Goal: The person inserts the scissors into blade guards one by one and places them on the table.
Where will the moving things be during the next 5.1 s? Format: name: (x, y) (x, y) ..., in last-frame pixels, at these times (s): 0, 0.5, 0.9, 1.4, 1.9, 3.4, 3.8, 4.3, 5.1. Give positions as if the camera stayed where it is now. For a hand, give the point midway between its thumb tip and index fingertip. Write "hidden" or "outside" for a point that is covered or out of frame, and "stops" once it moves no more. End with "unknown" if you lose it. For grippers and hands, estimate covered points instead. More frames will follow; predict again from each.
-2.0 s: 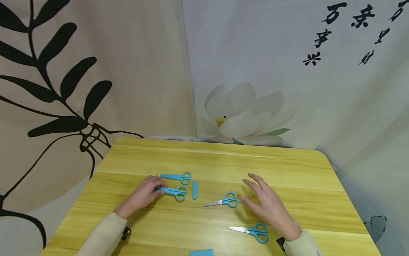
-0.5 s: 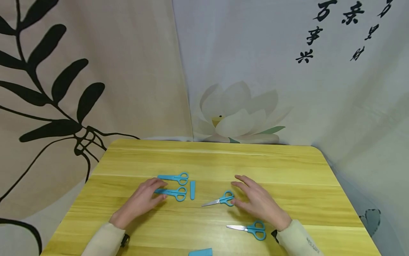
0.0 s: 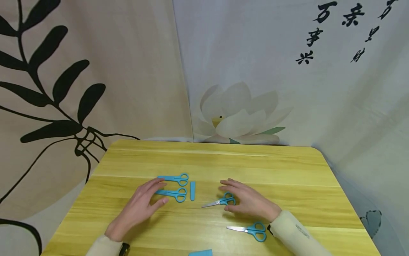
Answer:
blue-handled scissors: (222, 201) (221, 202) (221, 201) (229, 193) (242, 193) (251, 194) stops
blue blade guard: (192, 191) (192, 191) (192, 191) (192, 191) (192, 191) (208, 197) (210, 198) stops
left hand: (163, 191) (160, 194) (159, 196) (180, 199) (193, 197) (209, 194) (211, 197) (209, 202) (208, 201)
right hand: (218, 198) (216, 202) (217, 203) (226, 195) (238, 195) (246, 196) stops

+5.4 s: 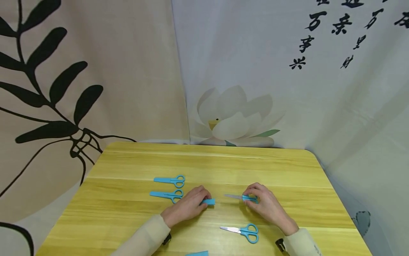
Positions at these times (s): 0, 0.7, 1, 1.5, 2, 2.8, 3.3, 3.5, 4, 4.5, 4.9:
blue-handled scissors: (243, 198) (242, 199) (240, 200) (236, 201) (233, 202) (230, 201) (229, 200) (228, 200) (227, 200) stops
right hand: (239, 199) (238, 201) (236, 202) (233, 203) (230, 204) (228, 202) stops

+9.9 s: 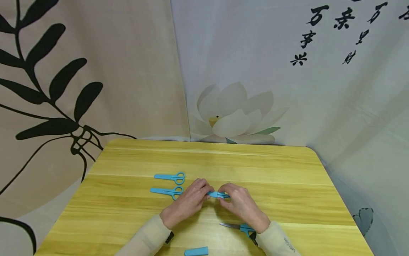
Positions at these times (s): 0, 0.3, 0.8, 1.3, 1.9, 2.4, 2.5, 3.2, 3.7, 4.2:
blue-handled scissors: (219, 195) (219, 196) (219, 197) (218, 197) (200, 199) (183, 199) (181, 200) (169, 206) (166, 208) (164, 208)
blue blade guard: (211, 194) (211, 194) (212, 196) (209, 196) (191, 197) (173, 198) (171, 199) (158, 204) (156, 206) (154, 206)
left hand: (208, 194) (209, 194) (209, 196) (206, 197) (188, 198) (172, 199) (170, 200) (159, 205) (156, 206) (155, 207)

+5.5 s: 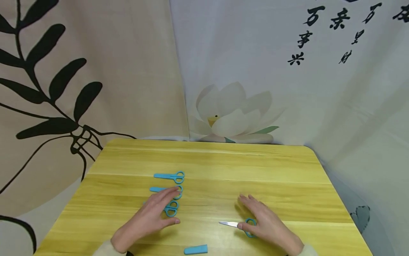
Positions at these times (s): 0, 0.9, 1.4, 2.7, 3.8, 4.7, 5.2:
blue-handled scissors: (239, 225) (240, 226) (241, 222) (241, 216) (232, 209) (229, 208) (228, 207)
blue blade guard: (196, 250) (196, 250) (196, 250) (198, 230) (200, 210) (201, 206) (203, 205)
left hand: (177, 206) (198, 227) (201, 239) (196, 230) (198, 211) (199, 206) (200, 205)
right hand: (234, 210) (235, 230) (238, 224) (239, 217) (229, 211) (226, 210) (224, 209)

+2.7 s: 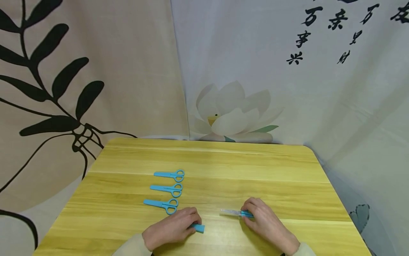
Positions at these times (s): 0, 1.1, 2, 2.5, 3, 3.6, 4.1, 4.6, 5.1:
blue-handled scissors: (240, 213) (231, 207) (228, 206) (227, 205) (224, 204) (222, 204) stops
blue blade guard: (197, 228) (200, 208) (201, 203) (202, 202) (203, 202) (204, 202) stops
left hand: (195, 228) (197, 208) (198, 204) (199, 203) (200, 203) stops
right hand: (238, 215) (228, 209) (225, 208) (223, 207) (221, 206) (219, 205) stops

